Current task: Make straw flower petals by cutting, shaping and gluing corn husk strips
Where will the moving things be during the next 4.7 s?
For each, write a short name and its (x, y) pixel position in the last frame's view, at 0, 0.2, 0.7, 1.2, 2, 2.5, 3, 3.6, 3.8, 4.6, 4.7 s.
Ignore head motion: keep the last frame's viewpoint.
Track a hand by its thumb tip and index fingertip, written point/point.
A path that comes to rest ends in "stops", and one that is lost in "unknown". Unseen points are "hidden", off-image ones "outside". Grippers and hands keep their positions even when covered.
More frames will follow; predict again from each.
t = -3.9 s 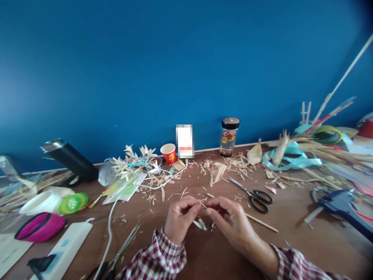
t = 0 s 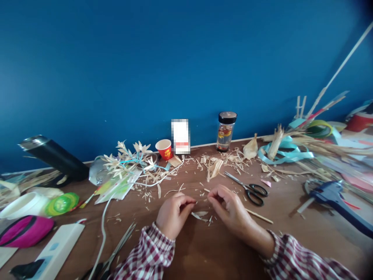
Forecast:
pair of corn husk petals: (200, 215) (200, 215) (201, 209) (200, 192) (198, 193) (200, 197) (202, 198) (200, 203) (202, 203) (201, 205) (201, 206)
small corn husk petal: (207, 196) (208, 195) (208, 193) (206, 200) (205, 201) (203, 201) (204, 199) (201, 204) (202, 203) (202, 205) (201, 207)
left hand: (194, 203)/(197, 203) (193, 212)/(197, 213) (192, 215)/(196, 216) (193, 202)/(196, 201) (196, 197)/(190, 192) (200, 203)/(196, 196) (202, 202)/(201, 204) (206, 204)/(203, 211) (206, 204)/(203, 212) (205, 203)/(203, 211) (207, 205)/(204, 214)
right hand: (211, 198)/(211, 202) (211, 197)/(211, 200) (212, 194)/(212, 198) (209, 196)/(209, 200) (208, 198)/(208, 201) (208, 197)/(207, 201) (207, 197)/(207, 200) (205, 203)/(204, 205) (207, 198)/(205, 201) (207, 202)/(205, 204) (205, 203)/(203, 205)

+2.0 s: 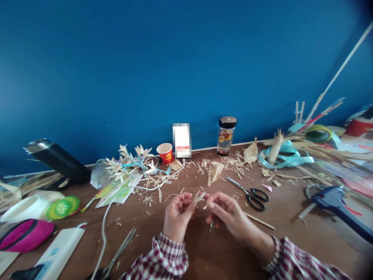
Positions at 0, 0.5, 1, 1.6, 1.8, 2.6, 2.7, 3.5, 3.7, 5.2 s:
pair of corn husk petals: (199, 198) (201, 202) (203, 202) (201, 208) (203, 208) (202, 210) (202, 211) (203, 206) stops
left hand: (197, 202)/(191, 197) (201, 208)/(197, 200) (203, 207)/(202, 209) (207, 209)/(204, 216) (207, 209)/(204, 217) (206, 208)/(204, 216) (208, 210)/(205, 219) (208, 210)/(207, 219) (208, 210)/(208, 218) (209, 213)/(210, 214)

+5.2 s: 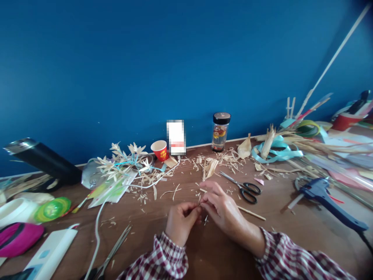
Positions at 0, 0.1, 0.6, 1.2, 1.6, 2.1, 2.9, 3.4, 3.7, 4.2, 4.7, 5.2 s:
right hand: (207, 203)/(203, 206) (206, 202)/(203, 206) (206, 201)/(201, 199) (206, 199)/(202, 189) (208, 200)/(201, 199) (207, 200)/(202, 201) (207, 202)/(202, 206) (206, 201)/(200, 202) (207, 202)/(201, 203) (206, 201)/(202, 203) (207, 197)/(202, 188) (204, 198)/(203, 205)

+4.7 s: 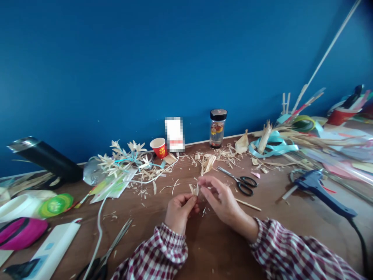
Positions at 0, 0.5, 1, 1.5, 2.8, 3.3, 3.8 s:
pair of corn husk petals: (195, 190) (198, 190) (196, 190) (197, 192) (186, 185) stops
left hand: (197, 196)/(197, 198) (200, 198)/(199, 200) (199, 197)/(198, 197) (199, 198)/(200, 198) (190, 189)/(188, 192) stops
right hand: (205, 188)/(199, 180) (201, 189)/(201, 197) (203, 192)/(197, 189) (203, 192)/(200, 193) unknown

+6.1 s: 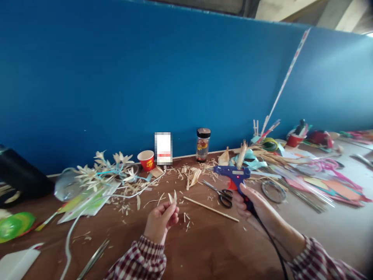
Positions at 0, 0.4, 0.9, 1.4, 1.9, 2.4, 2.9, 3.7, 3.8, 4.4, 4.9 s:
blue hot glue gun: (235, 177) (212, 176) (203, 191) (195, 206) (201, 192) (208, 182) (209, 179) (218, 173) (217, 173) (210, 178) (208, 181)
pair of corn husk petals: (173, 198) (170, 199) (170, 204) (170, 208) (170, 203) (170, 202) (171, 204) (174, 203) stops
thin corn husk scrap: hidden hidden hidden hidden hidden hidden hidden (178, 169) (180, 173) (192, 179) (191, 181)
left hand: (179, 204)/(175, 205) (173, 204)/(169, 202) (169, 204)/(171, 200) (170, 207)/(172, 204) (172, 209)/(175, 210) (169, 205)/(170, 207) (167, 203)/(168, 204) (176, 171)/(179, 171) (179, 173)/(182, 172) (195, 184)/(196, 186) (196, 182)/(196, 185)
right hand: (240, 185)/(242, 197) (208, 188)/(211, 192) (202, 204)/(203, 205) (196, 220)/(194, 210) (198, 207)/(199, 207) (208, 192)/(212, 200) (213, 193)/(212, 196) (220, 184)/(221, 189) (220, 184)/(220, 188) (215, 190)/(212, 191) (211, 195)/(211, 197)

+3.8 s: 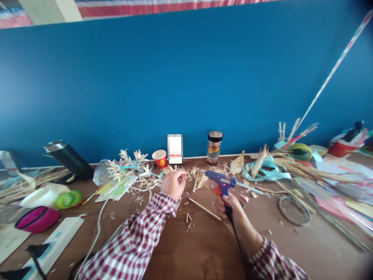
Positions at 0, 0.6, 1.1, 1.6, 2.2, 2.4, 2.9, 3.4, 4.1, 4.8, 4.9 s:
blue hot glue gun: (223, 182) (214, 186) (212, 189) (212, 188) (211, 189) (211, 190) (211, 190) (210, 194) (210, 192) (220, 184) (219, 184)
thin corn husk scrap: (186, 176) (196, 184) (195, 186) (187, 173) (196, 185) hidden hidden hidden (189, 172) (174, 170) hidden
left hand: (185, 176)/(188, 175) (198, 190)/(199, 191) (200, 188)/(200, 190) (188, 174)/(187, 181) (197, 186)/(199, 188) (199, 187)/(203, 188) (198, 186)/(202, 190) (200, 185)/(202, 187) (187, 173)/(188, 176) (171, 171)/(172, 173) (170, 171)/(172, 165)
right hand: (223, 195)/(223, 198) (216, 200)/(214, 200) (212, 203)/(213, 205) (211, 203)/(213, 205) (210, 204)/(212, 206) (210, 205)/(211, 205) (208, 205)/(209, 204) (207, 208)/(207, 205) (208, 207)/(208, 206) (216, 198)/(218, 199) (216, 198)/(217, 199)

